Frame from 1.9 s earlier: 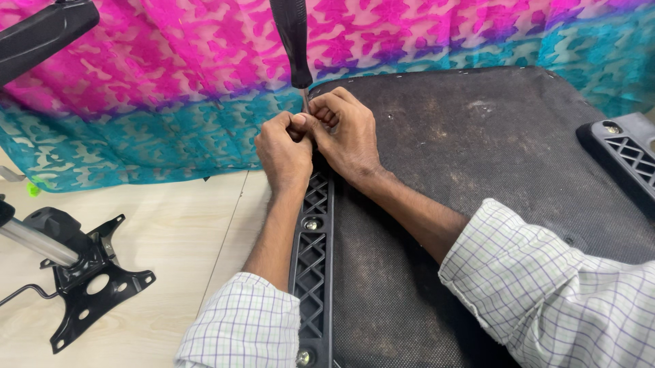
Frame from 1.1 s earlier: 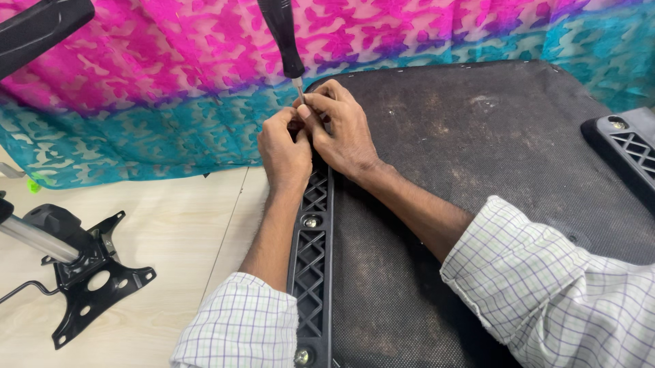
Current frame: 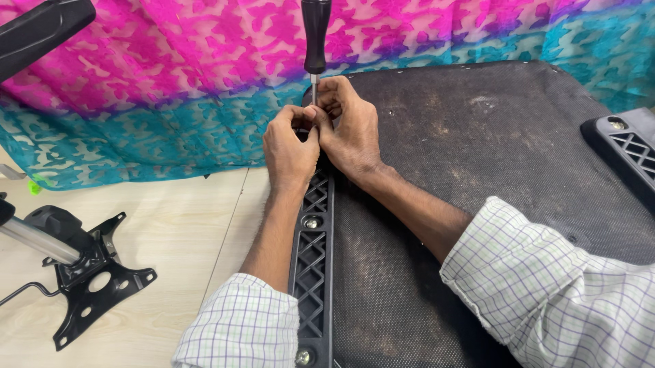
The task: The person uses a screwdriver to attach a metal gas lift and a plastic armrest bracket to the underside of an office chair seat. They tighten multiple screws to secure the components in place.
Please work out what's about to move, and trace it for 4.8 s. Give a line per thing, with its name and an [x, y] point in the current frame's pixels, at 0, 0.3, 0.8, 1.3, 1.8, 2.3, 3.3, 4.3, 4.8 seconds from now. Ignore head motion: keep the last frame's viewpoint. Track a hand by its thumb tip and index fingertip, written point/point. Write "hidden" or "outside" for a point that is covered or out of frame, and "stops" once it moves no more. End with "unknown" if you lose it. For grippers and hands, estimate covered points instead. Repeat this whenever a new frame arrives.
black-handled screwdriver: [315, 63] [305, 63] [298, 67] [303, 65] [297, 64] [294, 67] [299, 66] [308, 62] [289, 69]
left hand: [319, 121]/[312, 118] [317, 118]/[309, 127] [311, 125]/[306, 129] [318, 123]/[309, 126] [316, 123]/[309, 127] [311, 125]/[304, 124] [312, 129]/[298, 118] [318, 120]/[311, 124] [311, 122]/[309, 130]
right hand: [309, 107]/[319, 89] [307, 110]/[311, 87] [294, 116]/[304, 108] [307, 112]/[307, 103] [294, 112]/[302, 101] [298, 114]/[307, 104] [294, 116]/[301, 109] [307, 106]/[308, 104] [295, 113]/[302, 105]

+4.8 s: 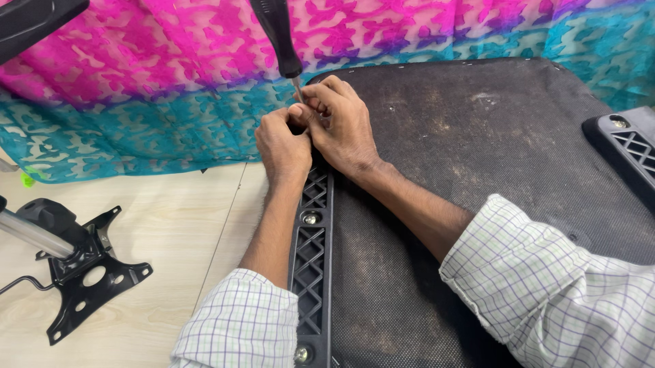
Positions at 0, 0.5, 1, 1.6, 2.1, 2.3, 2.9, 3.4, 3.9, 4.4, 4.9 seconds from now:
black-handled screwdriver: [289, 64] [303, 56] [305, 56] [286, 59] [304, 54] [307, 54] [299, 53] [302, 54] [315, 52] [303, 53] [299, 51]
left hand: [310, 119]/[308, 126] [315, 118]/[308, 112] [313, 122]/[304, 117] [309, 126]/[300, 125] [312, 136]/[303, 124] [313, 132]/[300, 124] [315, 129]/[303, 127] [313, 132]/[298, 121] [314, 133]/[301, 125] [317, 134]/[303, 122] [314, 135]/[301, 119]
right hand: [294, 110]/[301, 101] [303, 102]/[311, 90] [296, 104]/[308, 94] [298, 111]/[299, 87] [300, 100]/[308, 67] [294, 104]/[305, 75] [303, 104]/[300, 86] [295, 110]/[300, 89] [298, 103]/[308, 82] [304, 104]/[308, 79] [294, 109]/[302, 76]

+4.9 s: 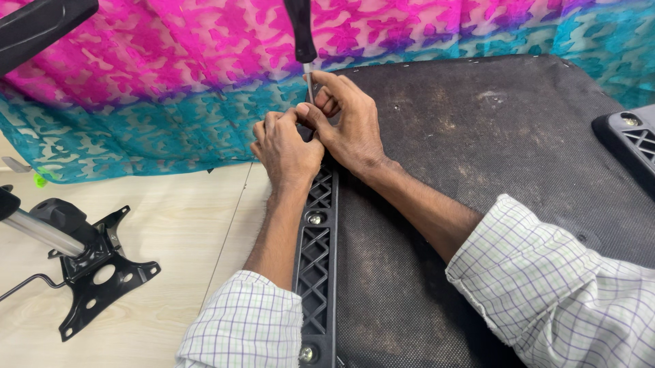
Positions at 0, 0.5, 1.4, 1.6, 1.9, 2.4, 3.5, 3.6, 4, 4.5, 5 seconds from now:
black-handled screwdriver: [305, 54] [303, 55] [291, 62] [305, 56] [315, 53] [332, 51] [319, 53] [314, 57] [315, 58] [296, 60] [302, 56]
right hand: [300, 111]/[308, 79] [311, 107]/[306, 91] [305, 111]/[308, 102] [312, 104]/[307, 94] [306, 107]/[312, 97] [318, 102]/[322, 69] [303, 104]/[311, 77] [301, 109]/[309, 78] [312, 103]/[314, 88] [311, 107]/[301, 90] [303, 112]/[305, 93]

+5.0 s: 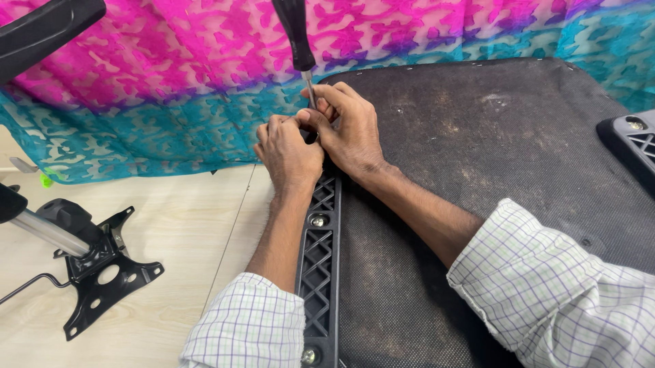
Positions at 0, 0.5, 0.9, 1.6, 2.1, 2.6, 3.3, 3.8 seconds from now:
black-handled screwdriver: [303, 60] [313, 60] [329, 54] [318, 59] [326, 56] [324, 53] [372, 47] [354, 55]
left hand: [318, 140]/[311, 133] [324, 136]/[314, 132] [325, 137]/[313, 131] [324, 135]/[315, 133] [325, 138]/[313, 132] [322, 134]/[314, 134] [326, 124]/[307, 131] [258, 154]/[246, 169]
right hand: [304, 115]/[307, 97] [311, 107]/[309, 99] [318, 101]/[319, 72] [309, 107]/[317, 92] [321, 104]/[315, 80] [304, 111]/[317, 71] [336, 87]/[347, 59] [330, 90]/[338, 67]

